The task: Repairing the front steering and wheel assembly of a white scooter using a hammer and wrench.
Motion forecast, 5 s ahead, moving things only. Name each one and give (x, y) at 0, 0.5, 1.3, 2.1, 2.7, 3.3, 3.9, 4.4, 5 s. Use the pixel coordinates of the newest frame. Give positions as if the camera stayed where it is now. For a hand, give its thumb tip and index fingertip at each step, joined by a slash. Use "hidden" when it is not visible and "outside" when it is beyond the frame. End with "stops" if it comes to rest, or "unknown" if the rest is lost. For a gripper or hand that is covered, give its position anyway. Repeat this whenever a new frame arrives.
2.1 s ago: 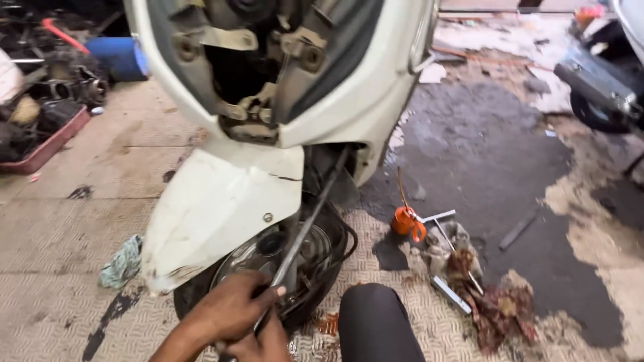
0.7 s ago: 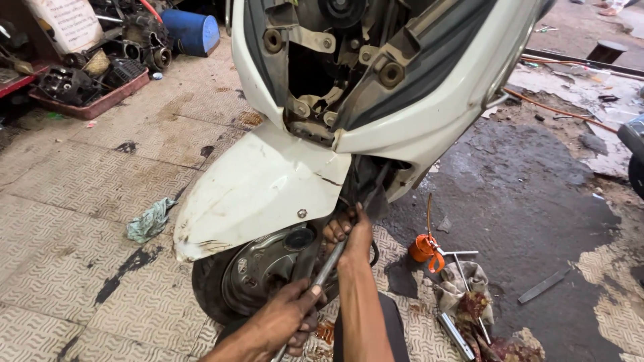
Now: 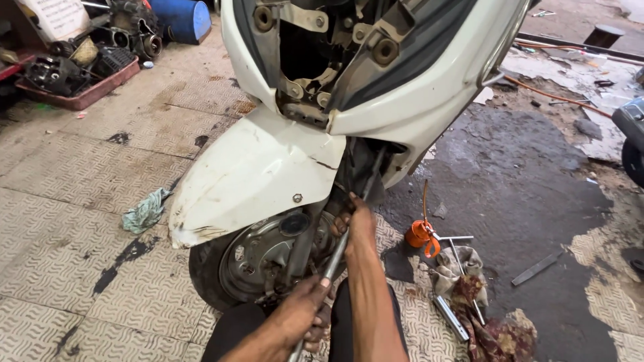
long steel rod: (336, 256) (323, 260) (305, 256) (308, 244) (322, 245) (337, 258) (413, 217) (329, 227) (365, 288)
scooter front wheel with white fender: (267, 203) (267, 203) (267, 203) (267, 203) (267, 203) (262, 214) (278, 170) (220, 256) (295, 208)
left hand: (327, 282)/(333, 298) (294, 280)/(309, 302) (287, 265)/(286, 293) (279, 265)/(277, 295) (266, 294)/(262, 329) (217, 141)/(222, 157) (203, 150)/(211, 171) (214, 218)/(226, 229) (236, 280)/(253, 276)
right hand: (354, 195)/(353, 204) (357, 194)/(350, 191) (347, 185)/(338, 184) (302, 232)/(295, 245) (307, 236)/(299, 252) (325, 256)/(319, 272) (416, 205)/(395, 215) (334, 240)/(319, 246) (363, 250)/(350, 251)

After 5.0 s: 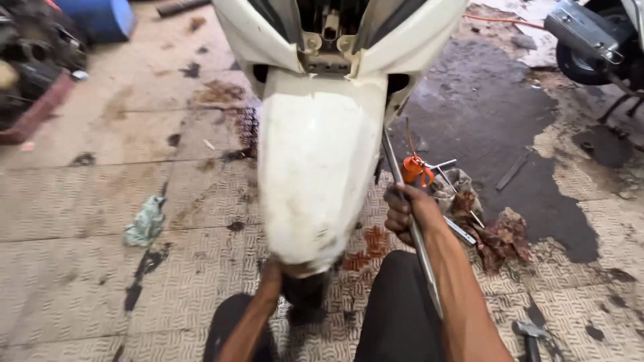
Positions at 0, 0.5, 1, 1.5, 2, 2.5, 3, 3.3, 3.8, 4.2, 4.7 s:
long steel rod: (413, 219) (416, 213) (395, 222) (399, 216) (398, 220) (392, 220) (384, 219) (387, 220) (379, 210) (353, 213) (386, 213)
scooter front wheel with white fender: (314, 181) (317, 192) (309, 208) (391, 196) stops
left hand: (278, 262)/(289, 256) (268, 274)/(275, 264) (266, 261)/(219, 240) (370, 246)/(354, 231) (409, 197)/(397, 194) (406, 203)/(387, 210) (441, 126)/(420, 126) (426, 27)/(414, 27) (457, 39)/outside (456, 44)/(445, 7) (450, 50)/(433, 10)
right hand: (400, 190)/(389, 194) (410, 192)/(401, 200) (396, 231)/(392, 225) (399, 226)/(390, 221) (395, 253)/(389, 251) (379, 260)/(377, 267) (372, 265)/(371, 272) (375, 260)/(374, 271) (364, 257)/(361, 270) (318, 281)/(324, 280) (373, 283)/(368, 284)

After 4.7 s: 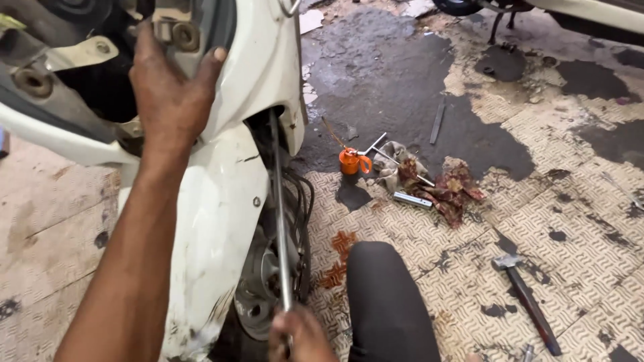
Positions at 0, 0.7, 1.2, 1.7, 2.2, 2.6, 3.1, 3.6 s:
long steel rod: (282, 231) (285, 226) (301, 219) (290, 234) (280, 239) (275, 240) (278, 241) (289, 216)
left hand: (221, 56)/(174, 22) (218, 48)/(179, 33) (216, 42)/(177, 17) (221, 45)/(185, 14) (214, 48)/(168, 9) (214, 49)/(163, 12) (221, 41)/(183, 23) (214, 71)/(160, 31)
right hand: (279, 314)/(279, 314) (284, 289)/(283, 284) (300, 293)/(307, 288) (290, 287)/(284, 275) (277, 284)/(272, 282) (267, 288)/(267, 284) (262, 293)/(266, 296) (282, 290)/(288, 280)

